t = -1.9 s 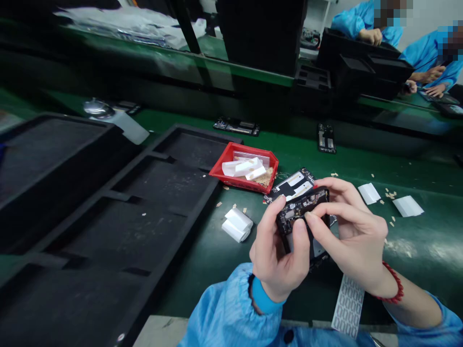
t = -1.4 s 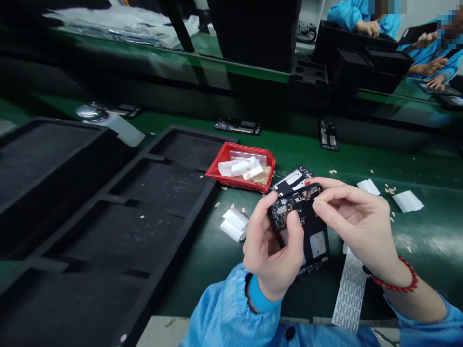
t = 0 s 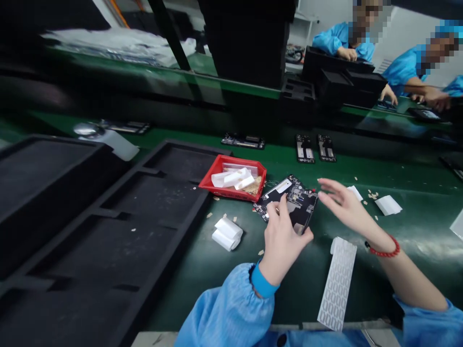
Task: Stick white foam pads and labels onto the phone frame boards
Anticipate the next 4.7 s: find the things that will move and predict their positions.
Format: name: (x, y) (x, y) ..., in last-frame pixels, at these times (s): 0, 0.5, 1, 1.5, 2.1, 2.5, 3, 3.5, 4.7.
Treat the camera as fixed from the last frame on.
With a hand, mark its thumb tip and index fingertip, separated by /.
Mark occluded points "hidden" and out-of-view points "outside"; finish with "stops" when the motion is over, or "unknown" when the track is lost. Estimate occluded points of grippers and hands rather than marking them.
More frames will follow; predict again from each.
black phone frame board: (298, 207) (306, 248) (309, 246) (303, 244) (315, 247) (324, 266) (320, 266) (313, 261) (317, 257)
white label sheet: (337, 283) (337, 283) (337, 283) (337, 283) (343, 273) (343, 278) (340, 274) (336, 267) (333, 266)
left hand: (303, 228)/(285, 196) (279, 221)/(290, 224) (283, 222)/(296, 228) (298, 214)/(299, 227) (312, 222)/(320, 223) (339, 246)/(340, 247) (332, 241)/(334, 243) (324, 231)/(323, 223) (314, 279)/(325, 207)
right hand: (317, 195)/(315, 183) (318, 225)/(301, 214) (318, 223)/(305, 209) (311, 224)/(298, 211) (352, 244)/(350, 244) (350, 246)/(348, 250) (350, 242)/(342, 246) (352, 246)/(356, 253) (316, 257)/(328, 265)

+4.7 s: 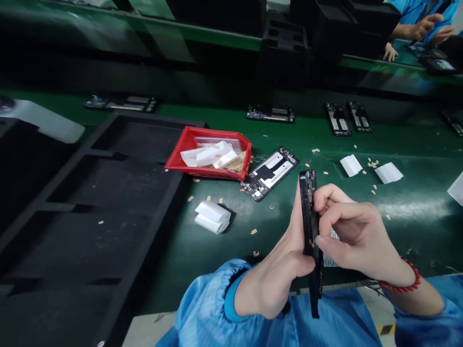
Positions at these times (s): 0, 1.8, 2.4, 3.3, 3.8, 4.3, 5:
black phone frame board: (311, 241) (306, 232) (301, 223) (308, 206) (279, 191) (324, 152) (370, 114)
black phone frame board: (271, 114) (271, 114) (271, 114) (271, 114) (271, 114) (271, 114) (286, 139)
left hand: (308, 261)/(321, 181) (309, 236)/(315, 187) (307, 249)/(304, 188) (300, 245)/(294, 194) (266, 180)/(259, 163) (264, 180)/(267, 164) (267, 176)/(254, 160)
right hand: (310, 240)/(325, 251) (321, 238)/(331, 241) (305, 245)/(309, 254) (302, 232)/(306, 236) (282, 245)/(291, 176) unknown

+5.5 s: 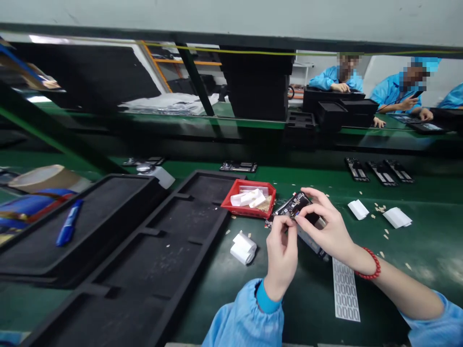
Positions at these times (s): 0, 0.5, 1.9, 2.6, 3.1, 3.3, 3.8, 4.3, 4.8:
black phone frame board: (307, 226) (300, 224) (298, 250) (290, 236) (289, 232) (291, 232) (301, 228) (307, 232) (328, 232)
white label sheet: (345, 284) (345, 284) (345, 284) (345, 284) (345, 284) (345, 284) (345, 284) (347, 274) (331, 275)
left hand: (293, 223)/(294, 227) (292, 224)/(298, 228) (285, 224)/(286, 207) (290, 233)/(285, 215) (291, 237)/(281, 218) (293, 235)/(282, 217) (297, 227)/(283, 205) (301, 226)/(306, 221) (326, 239)/(331, 240)
right hand: (299, 216)/(299, 220) (295, 216)/(294, 218) (273, 185)/(276, 189) (301, 231)/(300, 237) (300, 232)/(298, 237) (299, 231)/(298, 234) (298, 219)/(320, 217) (341, 238)/(341, 230) (341, 242)/(340, 242)

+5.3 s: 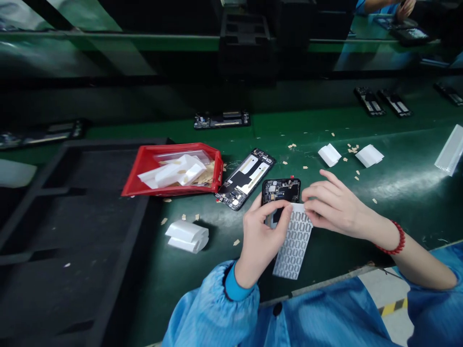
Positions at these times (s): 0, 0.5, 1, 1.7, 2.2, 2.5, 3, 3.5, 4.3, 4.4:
black phone frame board: (279, 207) (259, 213) (264, 239) (261, 242) (264, 243) (264, 243) (252, 240) (249, 234) (262, 216) (267, 223)
white label sheet: (293, 241) (299, 243) (304, 228) stops
left hand: (288, 206)/(293, 206) (257, 199)/(242, 173) (245, 210)/(275, 202) unknown
right hand: (310, 208)/(308, 214) (299, 226)/(306, 231) (265, 233)/(273, 242) (261, 239)/(271, 252) (259, 242)/(269, 249) (262, 244)/(267, 252) (275, 253)/(269, 259) (264, 247)/(255, 257) (276, 247)/(258, 235) (276, 243)/(274, 201)

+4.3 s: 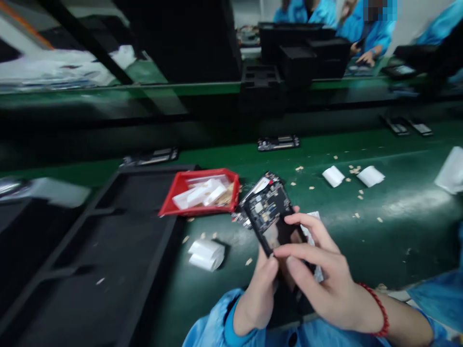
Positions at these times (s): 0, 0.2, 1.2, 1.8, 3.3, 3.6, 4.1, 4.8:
black phone frame board: (279, 231) (285, 238) (336, 129) stops
black phone frame board: (279, 144) (279, 144) (271, 144) (269, 216) (270, 230) (264, 249) (261, 246) (258, 250)
left hand: (266, 249)/(281, 226) (262, 226)/(263, 216) (256, 208)/(257, 200) (252, 215)/(247, 207) (240, 209)/(234, 194) (241, 224)/(229, 209) (245, 235)/(221, 219) (248, 238)/(212, 229)
right hand: (288, 261)/(274, 249) (287, 258)/(285, 219) (275, 148)/(276, 140) (256, 205)/(259, 199) (197, 173)/(204, 175) (262, 222)/(261, 225) (258, 226)/(255, 236) (255, 236)/(246, 248)

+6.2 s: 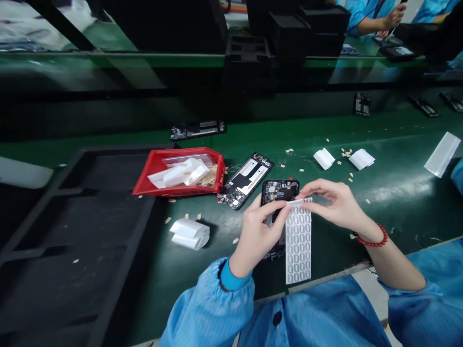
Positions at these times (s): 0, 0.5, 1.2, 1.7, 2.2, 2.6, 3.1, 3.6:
black phone frame board: (277, 214) (277, 214) (274, 230) (273, 230) (273, 234) (268, 218) (267, 217) (256, 215)
left hand: (288, 205)/(290, 205) (287, 206)/(290, 207) (270, 212)/(279, 187) (272, 211)/(268, 174) (256, 213)/(282, 207) (267, 234)/(286, 191) (264, 220)/(281, 188) (245, 228)/(266, 193)
right hand: (301, 202)/(301, 198) (305, 203)/(303, 207) (274, 187)/(268, 193) (272, 185)/(276, 195) (270, 211)/(277, 225) (268, 227)/(277, 240) (269, 227)/(277, 242) (265, 234)/(259, 242)

